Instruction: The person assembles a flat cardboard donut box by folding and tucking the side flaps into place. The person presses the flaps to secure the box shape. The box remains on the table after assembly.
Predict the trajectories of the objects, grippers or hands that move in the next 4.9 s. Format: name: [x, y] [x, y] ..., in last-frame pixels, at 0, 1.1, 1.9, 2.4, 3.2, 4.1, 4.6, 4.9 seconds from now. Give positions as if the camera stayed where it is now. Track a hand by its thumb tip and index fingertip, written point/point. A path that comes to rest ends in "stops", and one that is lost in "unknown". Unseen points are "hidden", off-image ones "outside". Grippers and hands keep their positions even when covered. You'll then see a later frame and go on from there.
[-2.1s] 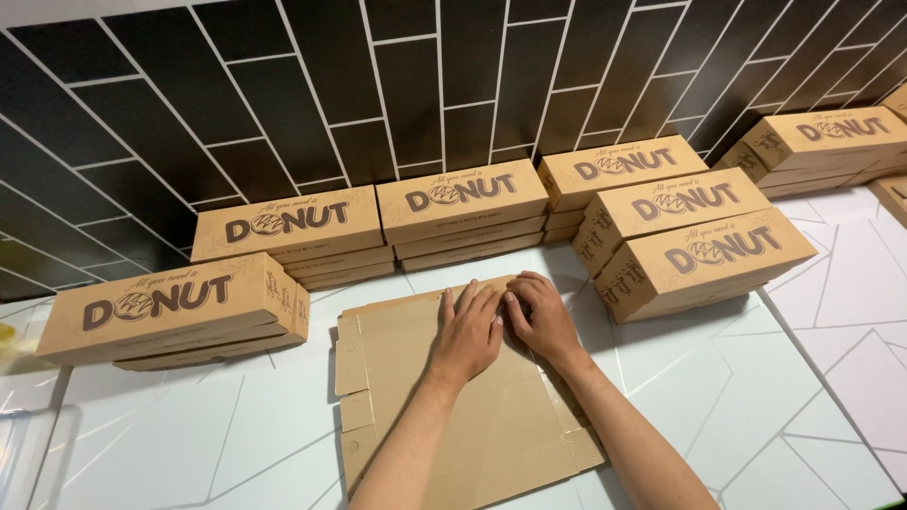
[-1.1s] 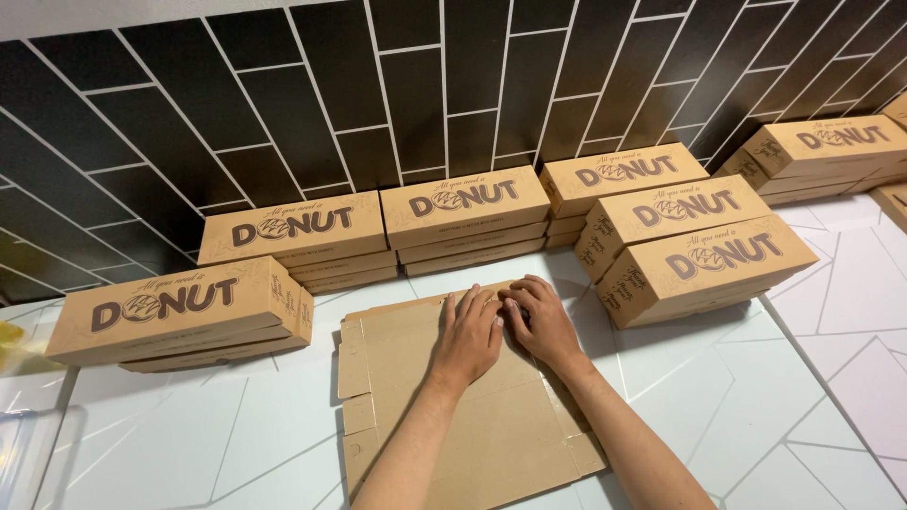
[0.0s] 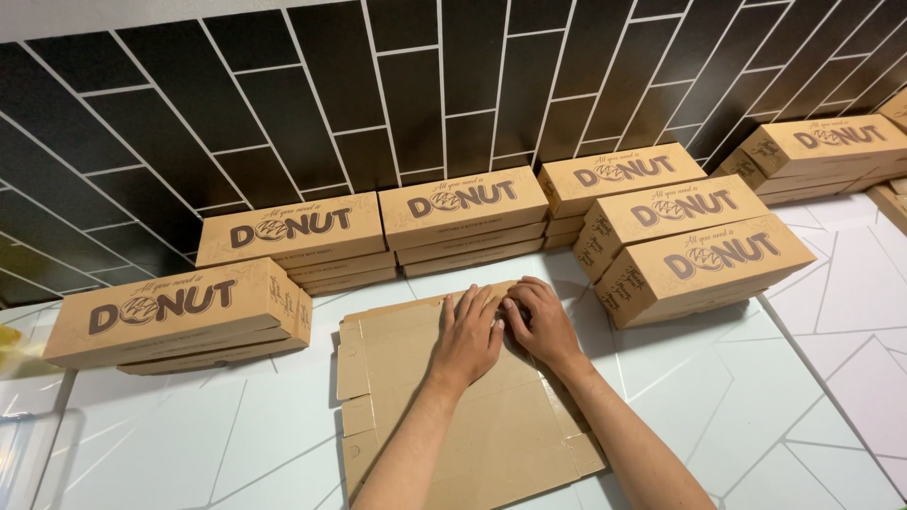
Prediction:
right hand: [503, 302]/[504, 299] [505, 301]/[507, 303] [506, 303]/[504, 298] [505, 300]/[508, 305] [507, 300]/[508, 304] [505, 299]/[509, 304] [504, 301]/[507, 301] [505, 299]/[510, 276]

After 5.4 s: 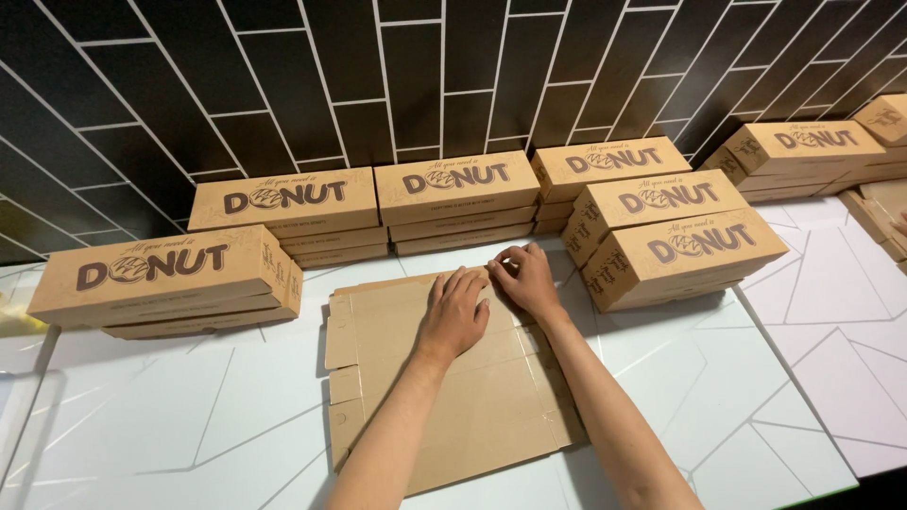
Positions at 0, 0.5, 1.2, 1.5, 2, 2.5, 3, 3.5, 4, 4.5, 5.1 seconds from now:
left hand: [486, 302]/[486, 285] [486, 303]/[485, 283] [487, 305]/[485, 282] [486, 303]/[486, 282] [484, 303]/[484, 280] [485, 302]/[481, 280] [485, 302]/[487, 286] [489, 303]/[491, 289] [487, 302]/[489, 293] [496, 317]/[483, 281] [483, 307]/[490, 266]
right hand: [490, 266]/[496, 263] [491, 271]/[491, 263] [495, 271]/[493, 265] [499, 267]/[493, 263] [493, 272]/[494, 262] [491, 277]/[495, 263] [493, 270]/[496, 264] [494, 272]/[497, 263] [510, 259]/[503, 256] [540, 274]/[525, 276] [509, 297]/[501, 302]

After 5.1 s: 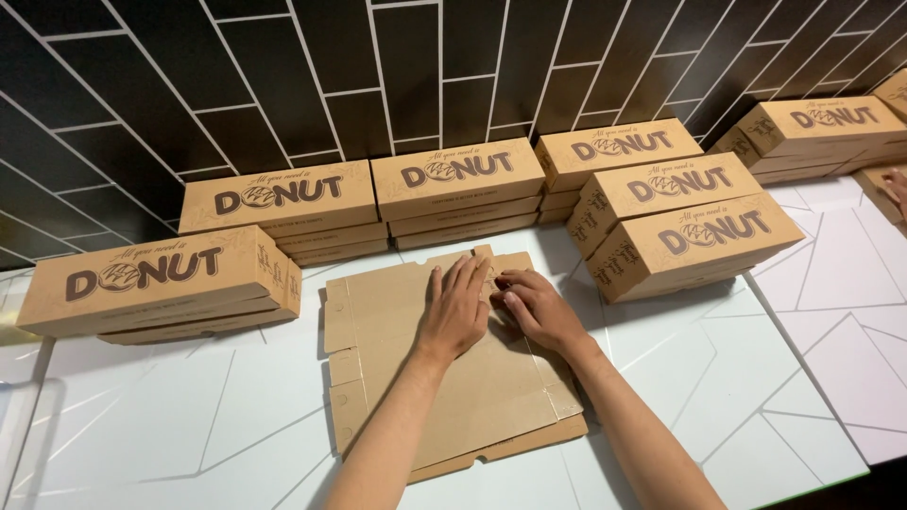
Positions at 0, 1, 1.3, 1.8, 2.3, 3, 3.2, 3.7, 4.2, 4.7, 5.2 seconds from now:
left hand: [479, 304]/[486, 262] [487, 298]/[486, 275] [491, 296]/[491, 289] [489, 297]/[488, 289] [491, 297]/[491, 295] [491, 300]/[489, 280] [494, 299]/[488, 301] [492, 298]/[488, 297] [493, 297]/[488, 302] stops
right hand: [506, 293]/[498, 298] [502, 285]/[492, 294] [502, 283]/[489, 280] [505, 281]/[489, 286] [503, 283]/[488, 281] [506, 285]/[504, 310] [509, 281]/[494, 282] stops

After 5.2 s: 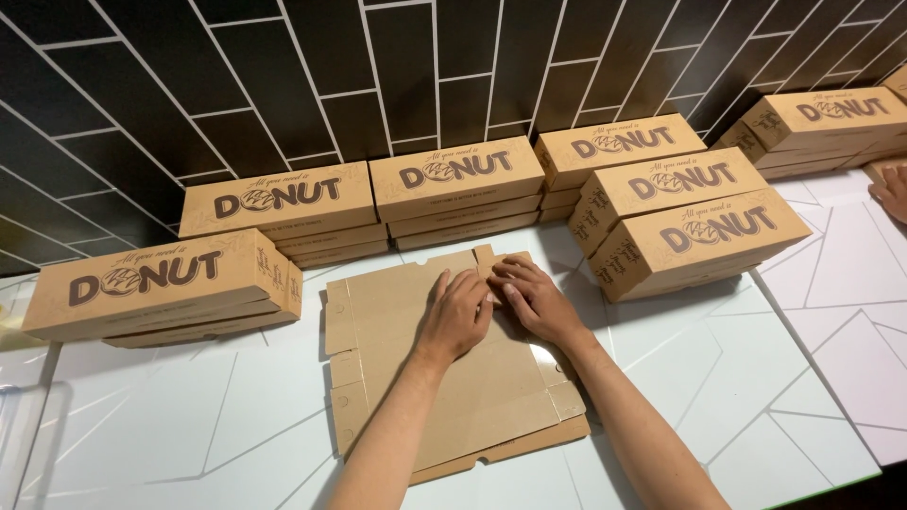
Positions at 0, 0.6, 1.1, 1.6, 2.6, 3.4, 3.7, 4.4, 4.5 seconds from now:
flat cardboard donut box blank: [441, 356] [442, 357] [440, 356] [439, 356] [441, 358] [432, 359] [423, 347] stops
left hand: [490, 298]/[486, 306] [492, 298]/[492, 290] [491, 298]/[491, 278] [489, 299]/[487, 272] [491, 299]/[490, 276] [487, 342]/[477, 308] [481, 336]/[475, 301] [476, 335]/[488, 318] [475, 336]/[489, 315]
right hand: [506, 283]/[489, 280] [506, 282]/[493, 292] [504, 281]/[499, 300] [504, 282]/[495, 297] [505, 281]/[496, 298] [550, 329]/[537, 313] [528, 337]/[512, 315] [500, 311]/[513, 288] [497, 303]/[509, 279]

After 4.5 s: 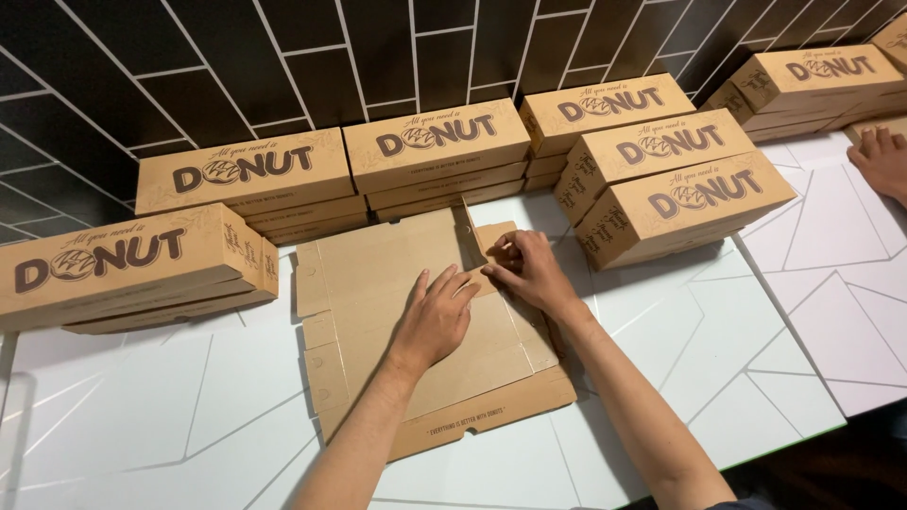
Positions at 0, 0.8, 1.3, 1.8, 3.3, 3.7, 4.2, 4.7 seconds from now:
left hand: [464, 308]/[478, 287] [464, 309]/[476, 290] [467, 310]/[480, 294] [474, 314]/[483, 298] [472, 314]/[474, 305] [488, 343]/[475, 302] [503, 352]/[488, 310] [499, 345]/[487, 306]
right hand: [486, 274]/[497, 250] [484, 282]/[489, 242] [482, 275]/[487, 238] [484, 269]/[487, 246] [538, 286]/[525, 270] [532, 293]/[517, 278] [494, 287]/[504, 260] [519, 285]/[516, 275]

